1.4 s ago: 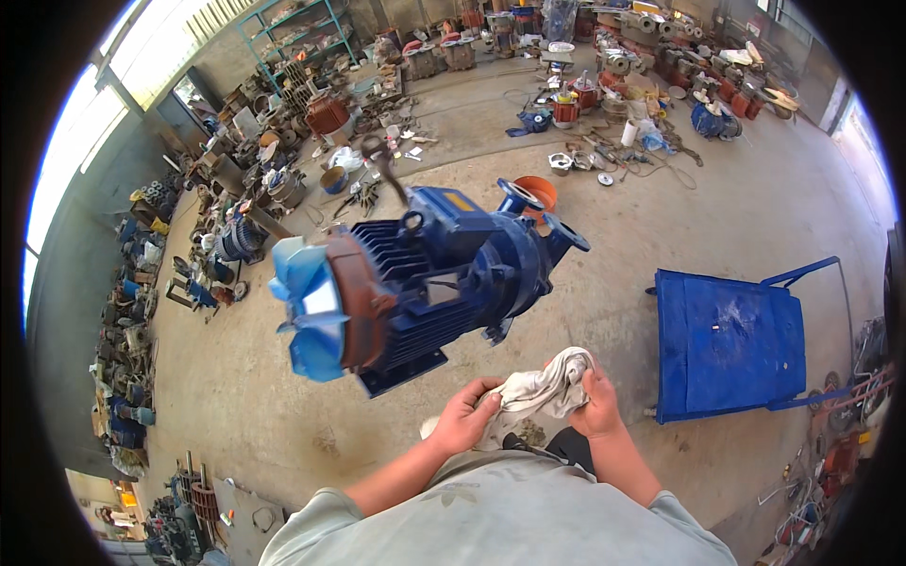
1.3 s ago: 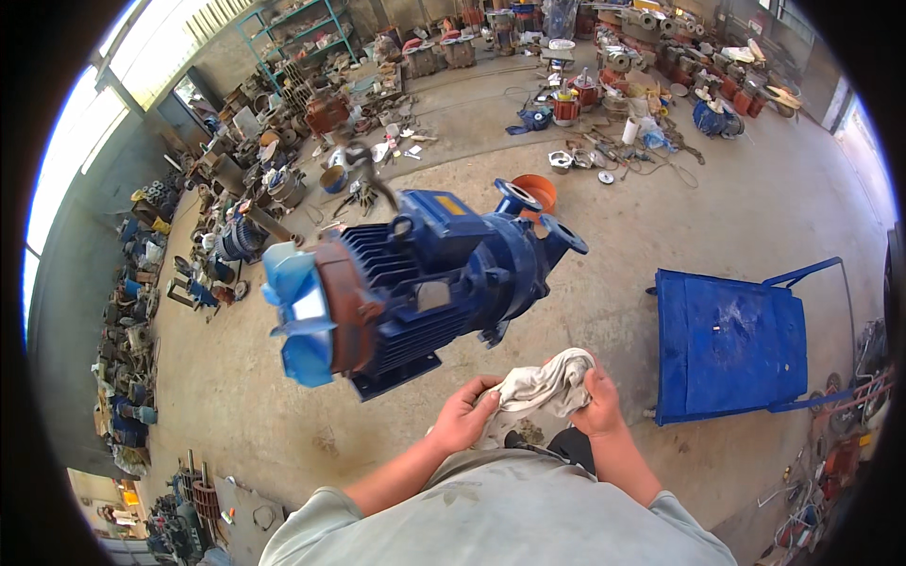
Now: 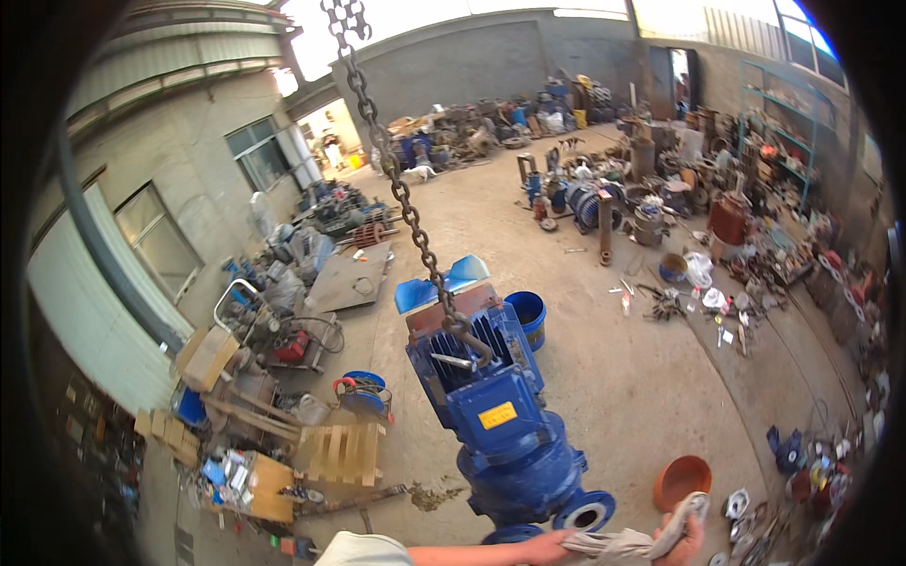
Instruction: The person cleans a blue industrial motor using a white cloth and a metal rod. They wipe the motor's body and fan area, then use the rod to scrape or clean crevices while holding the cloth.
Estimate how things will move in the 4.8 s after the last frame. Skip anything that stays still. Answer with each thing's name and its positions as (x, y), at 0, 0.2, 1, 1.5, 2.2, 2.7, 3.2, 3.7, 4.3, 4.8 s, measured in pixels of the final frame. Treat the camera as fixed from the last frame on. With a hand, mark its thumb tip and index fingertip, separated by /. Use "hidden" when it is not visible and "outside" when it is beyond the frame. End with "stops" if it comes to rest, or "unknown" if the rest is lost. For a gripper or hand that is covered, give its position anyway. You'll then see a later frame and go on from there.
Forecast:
white cloth: (630, 542) (643, 528) (705, 467) (687, 402) (601, 331) (533, 354) (530, 331) stops
blue industrial motor with pump: (488, 403) (488, 403) (488, 403) (488, 403) (486, 393) (491, 379) (492, 380) (494, 379) (497, 379) (499, 386)
left hand: (580, 554)/(588, 544) (589, 533)/(587, 524) (662, 498)/(654, 468) (472, 399)/(449, 392) (421, 400)/(419, 398) (436, 381)/(431, 380) (433, 384)/(429, 383) (436, 391)/(432, 389) (443, 394)/(439, 393) (436, 399)/(432, 398)
right hand: (697, 511)/(684, 514) (690, 496)/(684, 493) (743, 414)/(723, 422) (692, 376)/(684, 363) (555, 352)/(540, 332) (552, 355)/(536, 349) (537, 340)/(522, 323) (531, 325)/(529, 318) (553, 351)/(538, 330) (550, 346)/(533, 327)

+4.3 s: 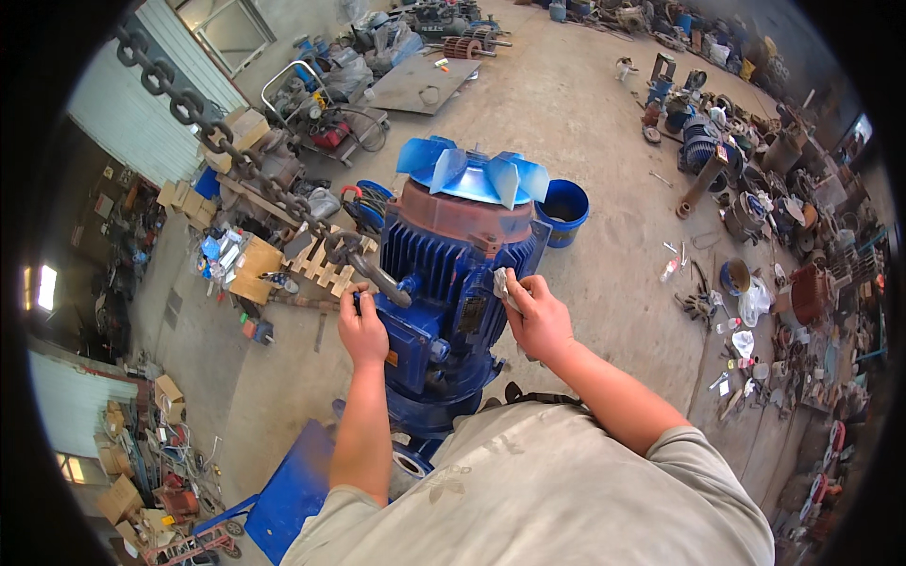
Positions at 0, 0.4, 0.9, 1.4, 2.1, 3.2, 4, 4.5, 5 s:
white cloth: (503, 286) (502, 279) (522, 341) (537, 351) (523, 357) (502, 305) (504, 283) (494, 302) (511, 376)
blue industrial motor with pump: (443, 294) (442, 303) (419, 294) (419, 293) (451, 299) (438, 309) (437, 305) (427, 309) (434, 281)
left hand: (364, 293)/(365, 286) (354, 296)/(358, 288) (317, 301)/(333, 292) (317, 289)/(335, 278) (518, 395)/(485, 344) (492, 330)/(481, 338) (502, 320)/(498, 309) (496, 341)/(484, 320) (483, 369)/(481, 354)
right hand: (512, 310)/(510, 277) (511, 303)/(502, 273) (472, 361)/(469, 333) (486, 357)/(484, 348) (522, 370)/(521, 359) (507, 273)/(517, 275) (504, 252)/(510, 247) (510, 280)/(498, 266) (591, 382)/(592, 370)

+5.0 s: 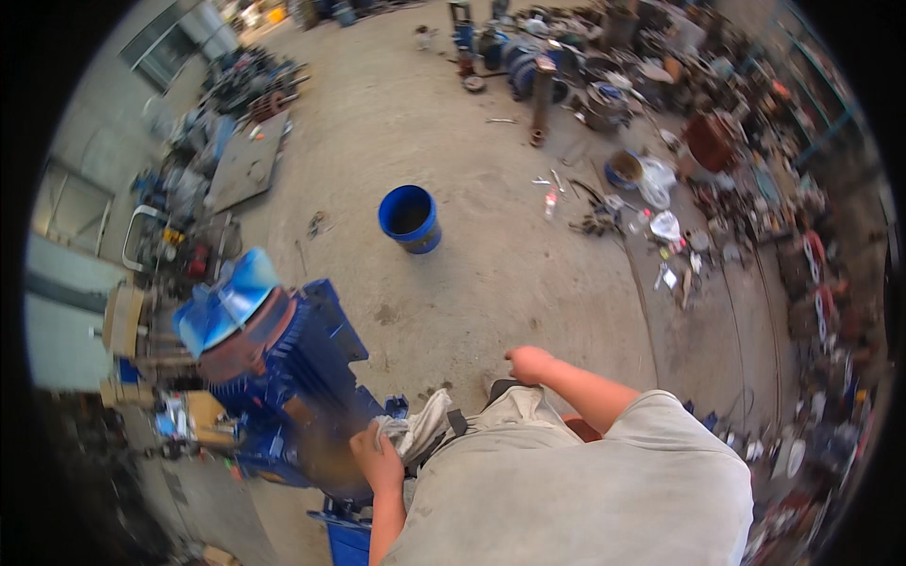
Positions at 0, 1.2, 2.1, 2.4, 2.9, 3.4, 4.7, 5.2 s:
white cloth: (415, 429) (463, 355) (561, 237) (584, 208) (628, 243) (646, 270) hidden hidden
metal rod with dark handle: hidden hidden hidden hidden (725, 270) (725, 270) (725, 270) (756, 269)
left hand: (383, 438)/(376, 425) (446, 349)/(443, 342) (537, 217)/(527, 215) (581, 213)/(575, 207) (617, 224)/(611, 219) (638, 259)/(628, 255) unknown
right hand: (512, 375)/(508, 361) (575, 459)/(568, 468) (578, 431)/(566, 433) (529, 417)/(519, 418) (560, 425)/(553, 423) (701, 432)/(694, 433) (734, 268)/(735, 272) (753, 275)/(754, 280)

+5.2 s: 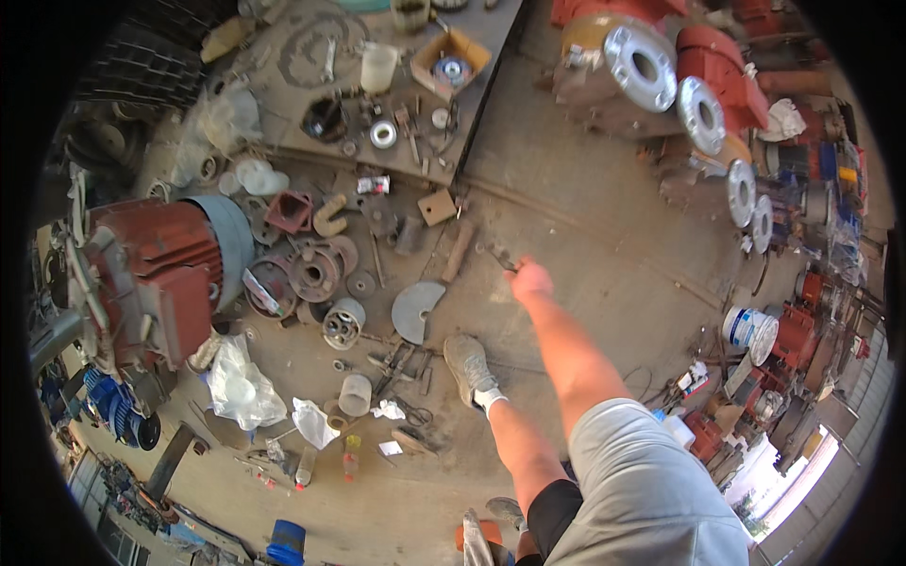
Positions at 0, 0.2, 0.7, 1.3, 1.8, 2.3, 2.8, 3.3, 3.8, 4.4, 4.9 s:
metal rod with dark handle: (503, 259) (600, 184) (462, 549) outside outside outside outside outside outside stops
right hand: (505, 270)/(517, 264) (578, 196)/(593, 193) (465, 517)/(476, 507) outside outside outside outside outside outside outside outside

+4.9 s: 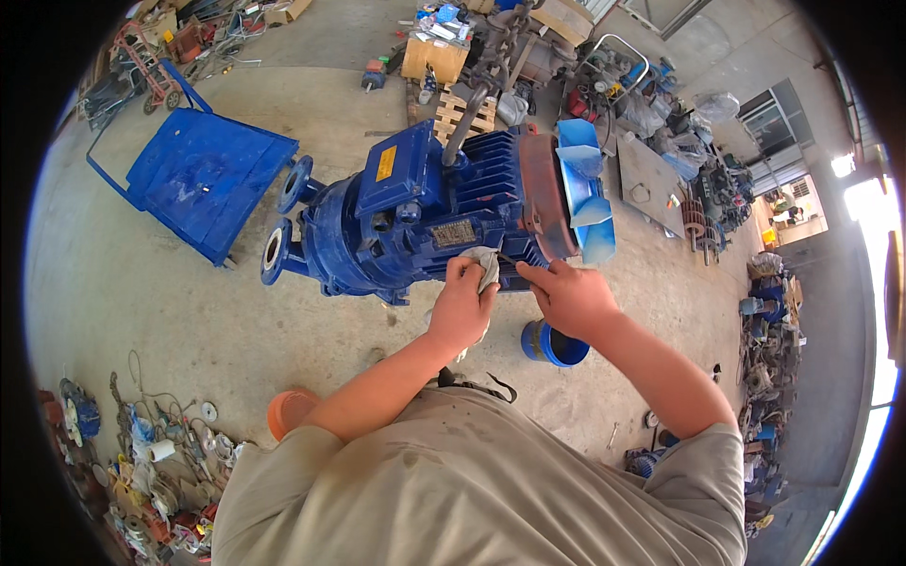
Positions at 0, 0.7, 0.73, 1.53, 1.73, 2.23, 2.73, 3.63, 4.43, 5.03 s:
white cloth: (481, 269) (454, 270) (459, 268) (498, 252) (517, 264) (497, 244) (497, 235) (440, 289) (430, 258) (407, 273)
metal rod with dark handle: (515, 263) (476, 259) (482, 257) (560, 246) (573, 288) (541, 261) (549, 234) (454, 240) (446, 256) (434, 281)
blue industrial motor with pump: (436, 212) (430, 212) (430, 213) (434, 205) (432, 205) (420, 194) (416, 194) (386, 202) (370, 175) (371, 156)
left hand: (495, 285)/(484, 278) (465, 279)/(454, 267) (467, 278)/(456, 266) (494, 262)/(490, 262) (510, 276)/(506, 272) (487, 224)/(495, 230) (485, 217)/(499, 225) (426, 261)/(436, 263) (415, 249)/(421, 258) (409, 261)/(413, 259)
right hand: (547, 294)/(524, 267) (510, 283)/(486, 259) (515, 281)/(492, 257) (578, 280)/(573, 258) (577, 314)/(582, 293) (541, 284)/(545, 261) (557, 262)/(554, 241) (468, 253)/(461, 248) (443, 271)/(448, 256) (432, 293)/(436, 281)

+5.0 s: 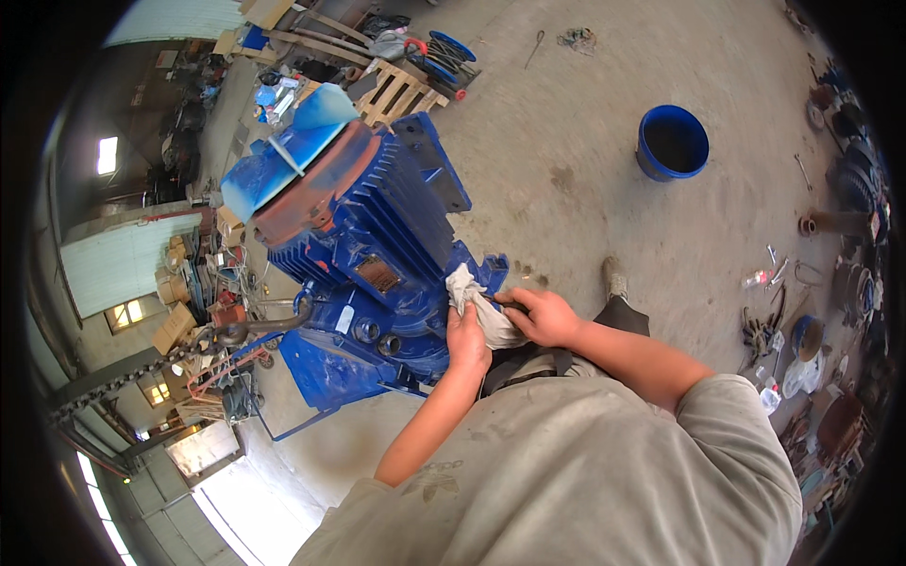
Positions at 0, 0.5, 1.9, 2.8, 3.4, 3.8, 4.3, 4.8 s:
white cloth: (481, 307) (458, 287) (471, 256) (479, 292) (487, 274) (475, 271) (493, 274) (498, 283)
metal rod with dark handle: (498, 300) (471, 271) (452, 258) (493, 284) (485, 282) (470, 277) (495, 289) (505, 300)
left hand: (469, 301)/(473, 289) (445, 289)/(450, 273) (438, 272)/(446, 269) (458, 288)/(463, 279) (465, 280)/(468, 271) (459, 284)/(460, 269) (467, 279)/(470, 268) (457, 288)/(460, 273)
right hand: (508, 312)/(500, 297) (482, 286)/(474, 269) (452, 270)/(450, 252) (509, 300)/(502, 286) (497, 299)/(488, 284) (472, 290)/(462, 273) (511, 306)/(502, 290) (517, 313)/(506, 299)

